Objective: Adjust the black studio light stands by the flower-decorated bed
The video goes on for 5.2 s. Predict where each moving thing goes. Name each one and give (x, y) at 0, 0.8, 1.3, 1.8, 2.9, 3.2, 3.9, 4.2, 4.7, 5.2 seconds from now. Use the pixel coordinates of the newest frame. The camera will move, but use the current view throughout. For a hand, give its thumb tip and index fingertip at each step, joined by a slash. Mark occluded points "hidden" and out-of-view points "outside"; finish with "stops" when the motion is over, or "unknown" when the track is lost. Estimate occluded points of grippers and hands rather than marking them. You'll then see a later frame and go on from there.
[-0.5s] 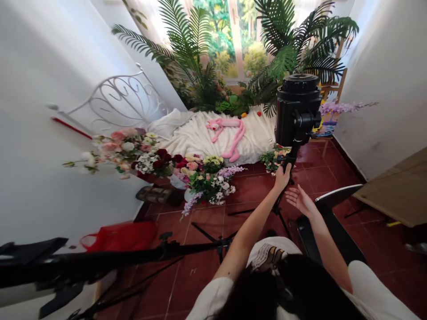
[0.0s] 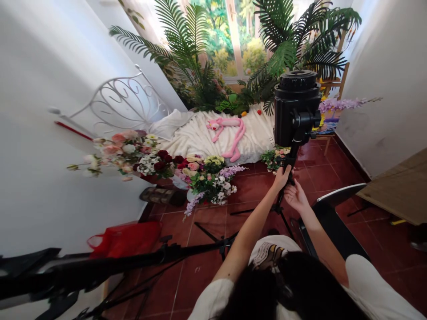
black light stand with cylindrical red-striped lamp: (292, 157) (292, 156) (292, 156) (296, 141) (294, 149) stops
right hand: (292, 178)/(296, 189) (293, 175)/(300, 169) (281, 161)/(287, 154) (283, 150)/(288, 142) (289, 184)/(297, 185) (288, 183)/(293, 189) (290, 182)/(298, 190) (289, 184)/(298, 187) (287, 181)/(298, 189) (287, 179)/(297, 191)

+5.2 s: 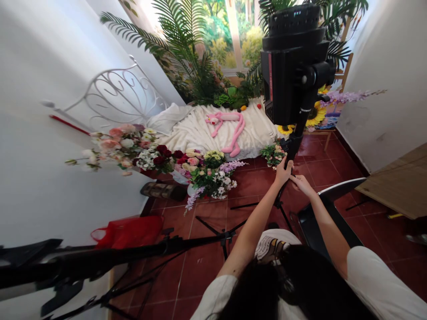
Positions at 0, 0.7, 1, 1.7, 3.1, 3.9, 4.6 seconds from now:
black light stand with cylindrical red-striped lamp: (295, 142) (297, 143) (249, 212) stops
black light stand with large dome reflector: (107, 257) (107, 257) (107, 257) (107, 257) outside (22, 253) (33, 245)
left hand: (291, 160)/(292, 164) (282, 172)/(282, 170) (224, 194)/(225, 193) (144, 254)/(152, 239) (150, 248)/(164, 235) stops
right hand: (288, 174)/(297, 185) (287, 174)/(295, 186) (287, 175)/(296, 187) (250, 187)/(261, 194) unknown

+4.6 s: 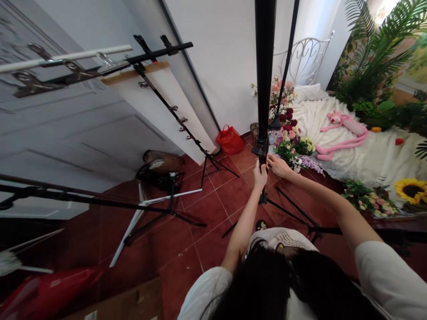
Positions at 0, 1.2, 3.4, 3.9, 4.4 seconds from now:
left hand: (263, 163)/(266, 164) (264, 164)/(263, 160) (269, 168)/(265, 167) stops
right hand: (270, 166)/(264, 161) (249, 150)/(254, 150) (266, 166)/(262, 161) (264, 157)/(266, 157) (263, 162)/(266, 164)

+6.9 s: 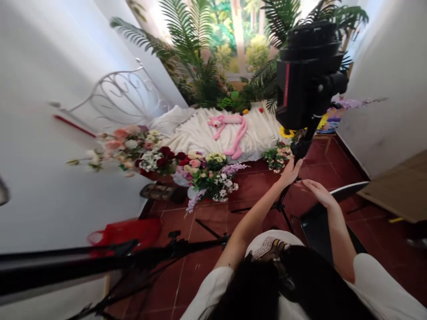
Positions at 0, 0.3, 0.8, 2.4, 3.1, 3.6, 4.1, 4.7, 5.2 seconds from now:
black light stand with cylindrical red-striped lamp: (301, 148) (301, 149) (301, 149) (297, 148) (295, 156) stops
left hand: (302, 161)/(303, 158) (296, 161)/(301, 166) (297, 162)/(298, 167) (298, 166)/(295, 162) (300, 173)/(297, 165) (299, 168)/(298, 167) stops
right hand: (303, 182)/(298, 183) (301, 178)/(295, 186) (298, 174)/(301, 188) (286, 157)/(295, 142) (285, 165)/(294, 153) (299, 183)/(300, 177) (301, 177)/(300, 179) (297, 179)/(301, 186) (299, 177)/(299, 181)

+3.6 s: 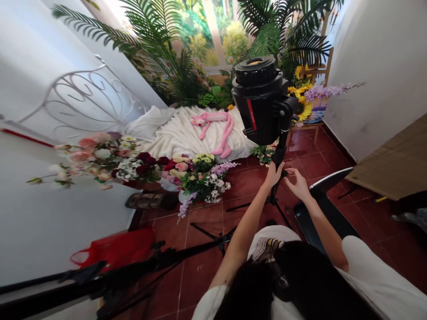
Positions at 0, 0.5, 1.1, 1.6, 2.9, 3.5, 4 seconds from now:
black light stand with large dome reflector: (107, 279) (107, 279) (107, 279) (107, 279) (107, 279) (107, 279) outside
left hand: (284, 162)/(283, 161) (285, 162)/(283, 160) (285, 162)/(283, 160) (284, 162)/(283, 162) (283, 164)/(280, 162) (201, 235)/(206, 232) (135, 277)/(141, 260)
right hand: (285, 178)/(286, 171) (286, 171)/(286, 173) (282, 174)/(287, 180) (284, 171)/(285, 175) (282, 171)/(287, 181) (270, 185)/(271, 192) (236, 194)/(244, 198)

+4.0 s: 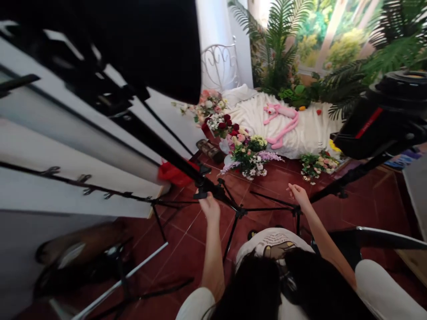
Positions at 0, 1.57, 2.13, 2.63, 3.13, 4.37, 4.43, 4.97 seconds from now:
black light stand with large dome reflector: (157, 145) (180, 142) (182, 142) (179, 143) (179, 140) (172, 135) stops
left hand: (207, 190)/(208, 182) (217, 185)/(220, 182) (217, 185)/(220, 181) (220, 185)/(218, 180) (217, 185)/(214, 180) (219, 173)/(215, 180) stops

